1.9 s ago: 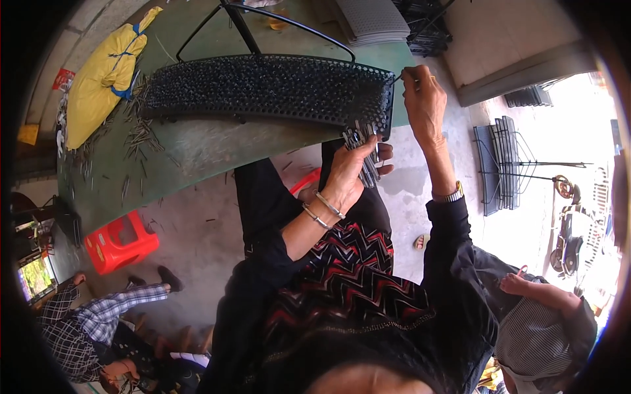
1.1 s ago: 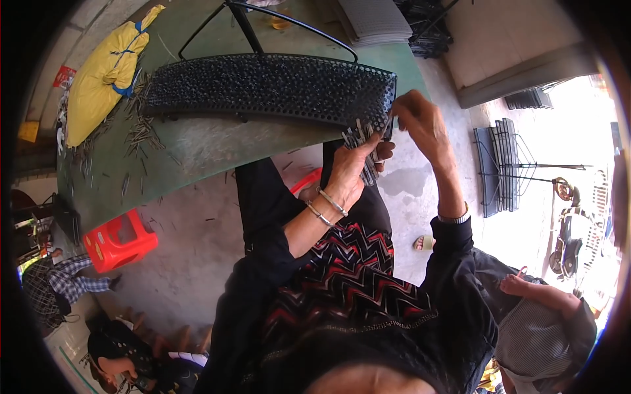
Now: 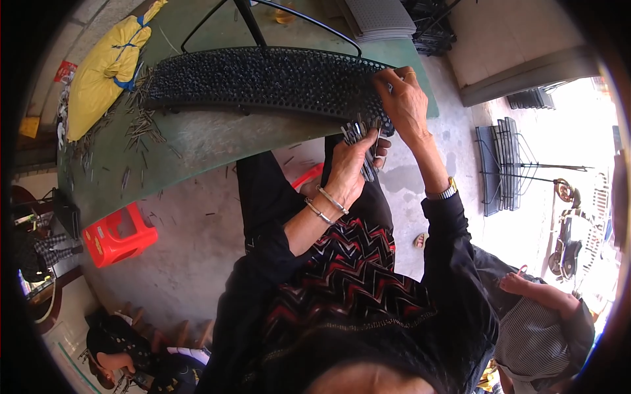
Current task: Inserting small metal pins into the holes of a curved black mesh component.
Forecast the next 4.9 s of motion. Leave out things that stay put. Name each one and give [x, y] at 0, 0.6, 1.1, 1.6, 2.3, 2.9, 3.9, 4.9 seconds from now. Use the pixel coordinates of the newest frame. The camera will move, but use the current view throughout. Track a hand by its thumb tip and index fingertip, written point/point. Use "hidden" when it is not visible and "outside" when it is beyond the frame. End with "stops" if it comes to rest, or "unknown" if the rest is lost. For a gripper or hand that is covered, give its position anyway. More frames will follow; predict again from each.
right hand: [378, 79]/[382, 73] [397, 81]/[400, 80] [373, 72]/[374, 65] [382, 82]/[384, 75] [401, 71]/[406, 66] [398, 72]/[400, 66] [415, 92]/[412, 90] [392, 119]/[390, 120]

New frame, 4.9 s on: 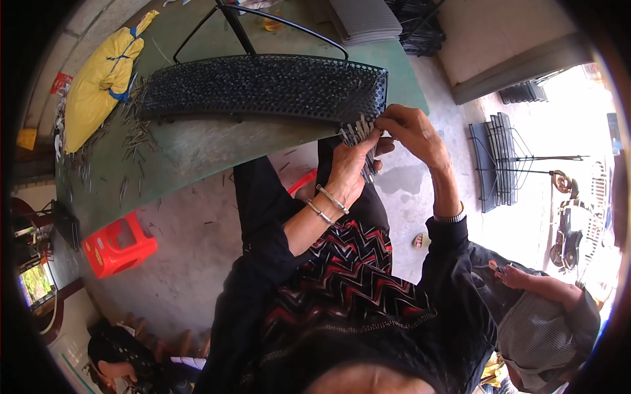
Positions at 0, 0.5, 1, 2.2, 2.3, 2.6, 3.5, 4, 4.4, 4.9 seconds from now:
small metal pin: hidden hidden hidden [372, 114] [371, 115] [385, 93] hidden hidden hidden hidden
left hand: [379, 131]/[381, 130] [376, 129]/[382, 133] [371, 131]/[375, 131] [369, 124]/[378, 125] [369, 124]/[378, 126] [365, 126]/[372, 132] [371, 126]/[375, 131] [368, 125]/[374, 130] [372, 127]/[375, 131] [373, 129]/[379, 132]
right hand: [383, 121]/[381, 122] [398, 76]/[398, 73] [377, 124]/[376, 124] [380, 111]/[380, 109] [379, 112]/[379, 109] [392, 90]/[394, 85] [395, 97]/[394, 95] [378, 83]/[380, 77] [379, 114]/[378, 112] [393, 82]/[395, 80]

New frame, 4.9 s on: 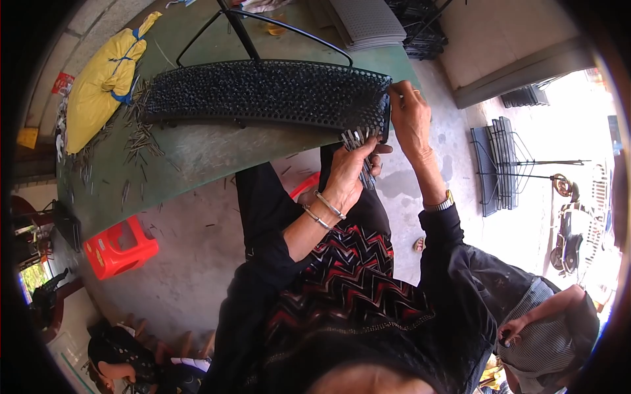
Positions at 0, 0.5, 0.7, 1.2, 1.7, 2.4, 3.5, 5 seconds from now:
small metal pin: hidden [369, 129] [386, 115] hidden hidden hidden hidden hidden
right hand: [394, 88]/[396, 86] [381, 123]/[380, 120] [394, 107]/[394, 106] [371, 90]/[371, 83] [392, 102]/[392, 101] [369, 91]/[371, 85] [377, 113]/[379, 110] [382, 126]/[378, 124]

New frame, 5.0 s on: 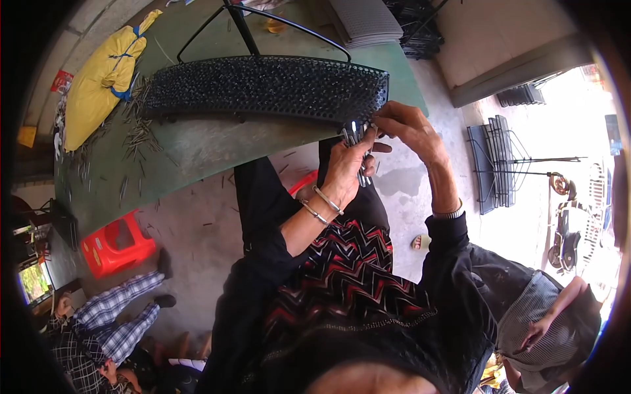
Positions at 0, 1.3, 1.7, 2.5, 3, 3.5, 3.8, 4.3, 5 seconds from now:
bundle of metal pins: [358, 144] [358, 145] [358, 144] [358, 150] [363, 147] [364, 148] [364, 148] [368, 152] [370, 151]
left hand: [376, 129]/[380, 134] [370, 132]/[374, 135] [372, 131]/[374, 132] [366, 132]/[375, 136] [369, 134]/[381, 135] [372, 135]/[384, 137] [375, 137]/[386, 139] [379, 135]/[390, 140] [382, 135]/[393, 141]
right hand: [380, 120]/[376, 119] [387, 89]/[388, 85] [384, 97]/[386, 93] [386, 86]/[385, 85] [387, 80]/[388, 78] [385, 79]/[386, 78] [380, 86]/[379, 81] [381, 88]/[379, 77] [409, 93]/[408, 92]

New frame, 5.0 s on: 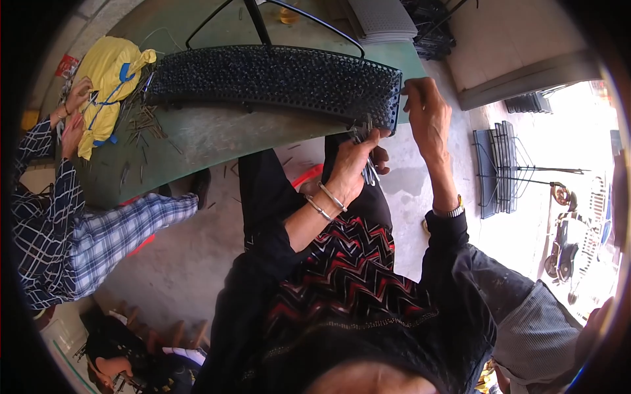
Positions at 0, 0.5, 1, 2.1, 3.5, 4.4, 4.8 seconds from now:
left hand: [378, 128]/[388, 135] [384, 129]/[395, 141] [384, 129]/[397, 140] [382, 128]/[395, 138] [388, 134]/[391, 146] [388, 136]/[393, 139] [372, 128]/[380, 133]
right hand: [407, 89]/[406, 88] [402, 78]/[402, 73] [392, 81]/[393, 76] [410, 95]/[410, 93] [423, 87]/[423, 86] [393, 128]/[389, 125] [390, 135]/[387, 125]

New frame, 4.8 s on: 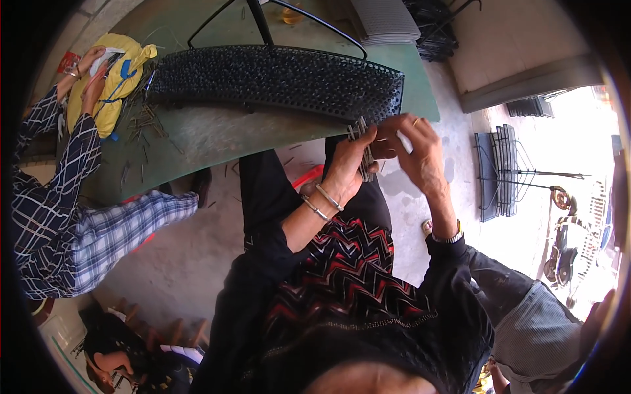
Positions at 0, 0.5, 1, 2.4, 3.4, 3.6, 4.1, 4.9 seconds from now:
bundle of metal pins: [362, 141] [363, 143] [360, 142] [370, 151] [361, 145] [365, 147] [361, 149] [365, 153]
left hand: [373, 129]/[381, 134] [381, 137]/[386, 147] [375, 136]/[381, 150] [380, 143]/[388, 148] [376, 138]/[384, 142] [378, 141]/[387, 144] [378, 143]/[386, 148] [380, 144]/[389, 150]
right hand: [391, 137]/[388, 127] [387, 129]/[386, 130] [382, 131]/[383, 136] [393, 89]/[393, 86] [407, 95]/[408, 93] [397, 87]/[400, 83] [387, 117]/[385, 108] [394, 98]/[397, 93]

